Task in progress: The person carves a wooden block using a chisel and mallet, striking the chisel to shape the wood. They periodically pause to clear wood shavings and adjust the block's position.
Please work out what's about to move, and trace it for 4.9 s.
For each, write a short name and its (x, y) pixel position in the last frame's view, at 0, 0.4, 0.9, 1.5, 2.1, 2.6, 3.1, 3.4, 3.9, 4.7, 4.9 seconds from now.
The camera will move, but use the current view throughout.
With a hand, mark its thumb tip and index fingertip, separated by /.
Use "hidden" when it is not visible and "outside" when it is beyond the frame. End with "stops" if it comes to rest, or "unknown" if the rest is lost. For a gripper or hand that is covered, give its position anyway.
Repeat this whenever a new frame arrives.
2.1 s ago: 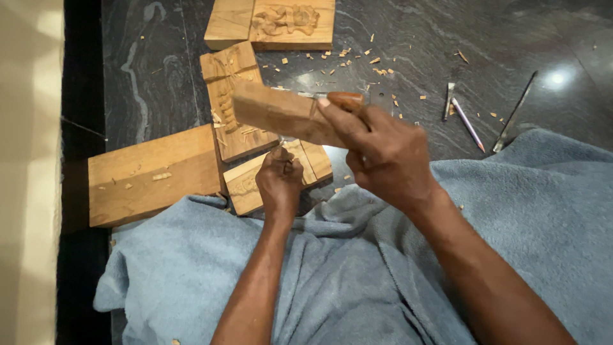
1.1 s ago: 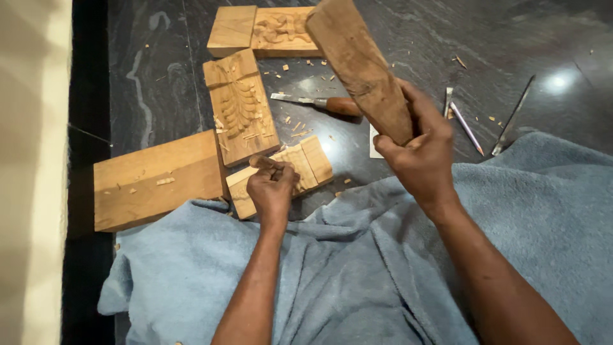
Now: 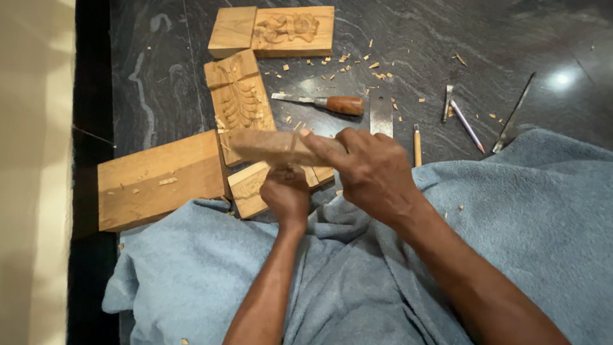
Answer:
wooden block mallet: (292, 149) (373, 63) (382, 63) (338, 79) (331, 103) (384, 77) (308, 158) (313, 147) (339, 103) (325, 126) (336, 118)
small dark-handled carving chisel: (288, 171) (268, 170) (284, 169) (287, 168) (273, 168) (285, 167) (299, 180) (290, 172) (286, 170) (269, 179) (283, 178)
left hand: (295, 167)/(297, 169) (282, 163)/(294, 166) (299, 165)/(299, 174) (302, 166)/(298, 172) (291, 165)/(301, 171) (301, 165)/(300, 176) (305, 169)/(304, 179) (301, 168)/(305, 178) (301, 168)/(301, 179) (283, 171)/(297, 174) (296, 172)/(304, 180)
right hand: (341, 157)/(312, 132) (380, 133)/(398, 76) (394, 127)/(413, 64) (376, 142)/(382, 82) (373, 144)/(375, 104) (381, 142)/(397, 105) (350, 169)/(333, 131) (352, 162)/(340, 124) (372, 139)/(378, 95) (363, 157)/(348, 108) (374, 152)/(368, 97)

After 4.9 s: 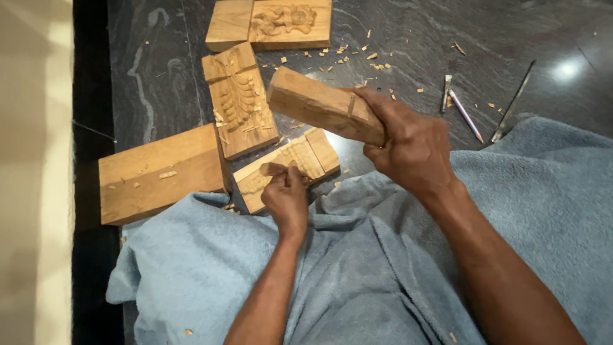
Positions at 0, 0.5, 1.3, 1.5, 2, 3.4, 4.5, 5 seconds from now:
wooden block mallet: (329, 108) (327, 104) (302, 146) (318, 133) (335, 126) (368, 99) (249, 111) (239, 88)
small dark-handled carving chisel: (279, 171) (286, 171) (294, 170) (285, 168) (226, 165) (254, 138) (264, 139) (262, 136)
left hand: (292, 164)/(299, 173) (301, 164)/(304, 178) (305, 167)/(304, 171) (298, 164)/(309, 168) (235, 156)/(246, 157) (269, 138)/(278, 144) (272, 137)/(273, 149) (272, 137)/(274, 148)
right hand: (368, 142)/(359, 87) (367, 133)/(361, 83) (352, 157)/(323, 115) (358, 159)/(347, 119) (336, 167)/(342, 152) (361, 146)/(361, 124) (299, 104)/(248, 73) (293, 113)/(254, 64)

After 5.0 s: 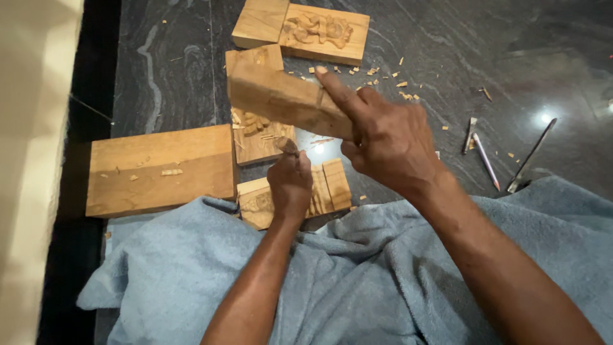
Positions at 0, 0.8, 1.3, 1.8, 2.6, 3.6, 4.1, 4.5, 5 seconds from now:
wooden block mallet: (295, 103) (370, 162) (365, 166) (365, 166) (365, 165) (362, 138) (322, 84) (305, 93) (290, 120)
small dark-handled carving chisel: (290, 149) (271, 154) (277, 156) (269, 152) (270, 155) (286, 156) stops
left hand: (302, 152)/(300, 164) (287, 154)/(297, 156) (293, 155)/(301, 159) (288, 150)/(293, 153) (289, 157)/(294, 150) (303, 161)/(308, 157) (304, 163)/(308, 158) (305, 160)/(309, 159) (308, 158)/(305, 172)
right hand: (345, 137)/(320, 82) (382, 203)/(390, 159) (378, 204)/(386, 163) (378, 204)/(386, 162) (379, 205)/(386, 162) (378, 189)/(387, 129) (366, 146)/(370, 61) (352, 145)/(340, 69) (346, 131)/(309, 97)

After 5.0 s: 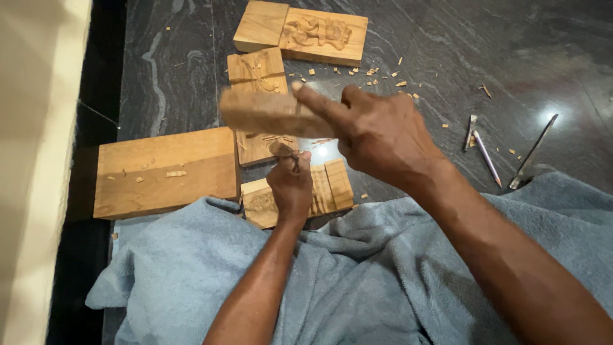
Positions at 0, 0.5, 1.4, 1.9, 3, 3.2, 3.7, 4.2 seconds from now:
wooden block mallet: (285, 114) (284, 135) (288, 103) (292, 130) (305, 95) (289, 117) (311, 114) (304, 100)
left hand: (306, 154)/(303, 167) (305, 155)/(306, 159) (301, 159)/(304, 156) (307, 157)/(306, 156) (306, 158)/(306, 163) (306, 158)/(306, 166) (302, 157)/(303, 155) (307, 157)/(305, 162)
right hand: (340, 123)/(304, 91) (327, 122)/(284, 100) (349, 133)/(312, 76) (341, 133)/(302, 103) (368, 138)/(339, 70) (342, 138)/(310, 98) (359, 144)/(336, 95) (363, 136)/(341, 82)

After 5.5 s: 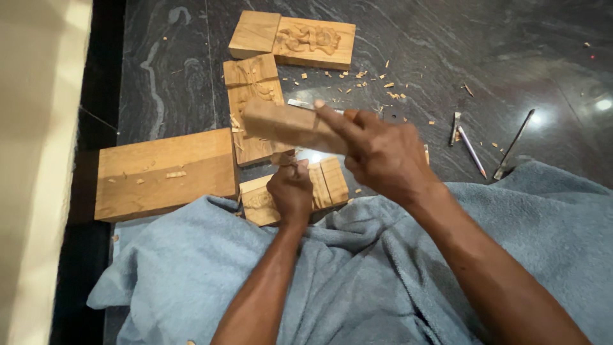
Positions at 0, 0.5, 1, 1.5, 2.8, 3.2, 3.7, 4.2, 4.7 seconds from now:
wooden block mallet: (301, 127) (298, 140) (296, 151) (332, 123) (421, 114) (418, 115) (415, 116) (387, 121) (383, 122)
small dark-handled carving chisel: (286, 161) (293, 164) (296, 171) (269, 160) (331, 143) (333, 145) (330, 145) stops
left hand: (305, 162)/(301, 163) (308, 166)/(307, 170) (305, 165)/(305, 167) (288, 160)/(283, 153) (349, 139)/(337, 116) (350, 138)/(340, 120) (349, 140)/(338, 120) (345, 132)/(334, 116) (343, 136)/(339, 127)
right hand: (349, 147)/(320, 106) (347, 153)/(313, 121) (345, 154)/(310, 123) (372, 164)/(366, 103) (409, 156)/(422, 122) (407, 158)/(416, 126) (407, 160)/(415, 127) (392, 160)/(409, 108) (388, 164)/(403, 110)

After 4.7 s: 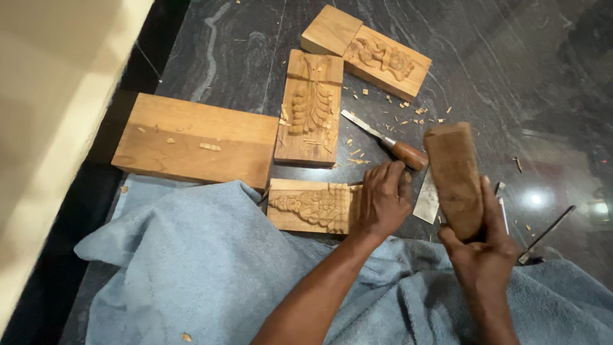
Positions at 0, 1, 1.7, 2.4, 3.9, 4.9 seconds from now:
wooden block mallet: (456, 182) (449, 173) (432, 175) (479, 172) (474, 175) (436, 180)
small dark-handled carving chisel: (381, 180) (387, 177) (376, 171) (400, 181) (380, 179) (379, 176)
left hand: (404, 178)/(403, 168) (408, 179)/(409, 168) (391, 168)/(394, 153) (417, 189)/(420, 159) (401, 178)/(404, 170) (399, 175)/(401, 164)
right hand: (444, 224)/(484, 179) (438, 218)/(478, 173) (434, 219)/(462, 172) (455, 217)/(505, 175) (448, 217)/(485, 175) (424, 221)/(458, 177)

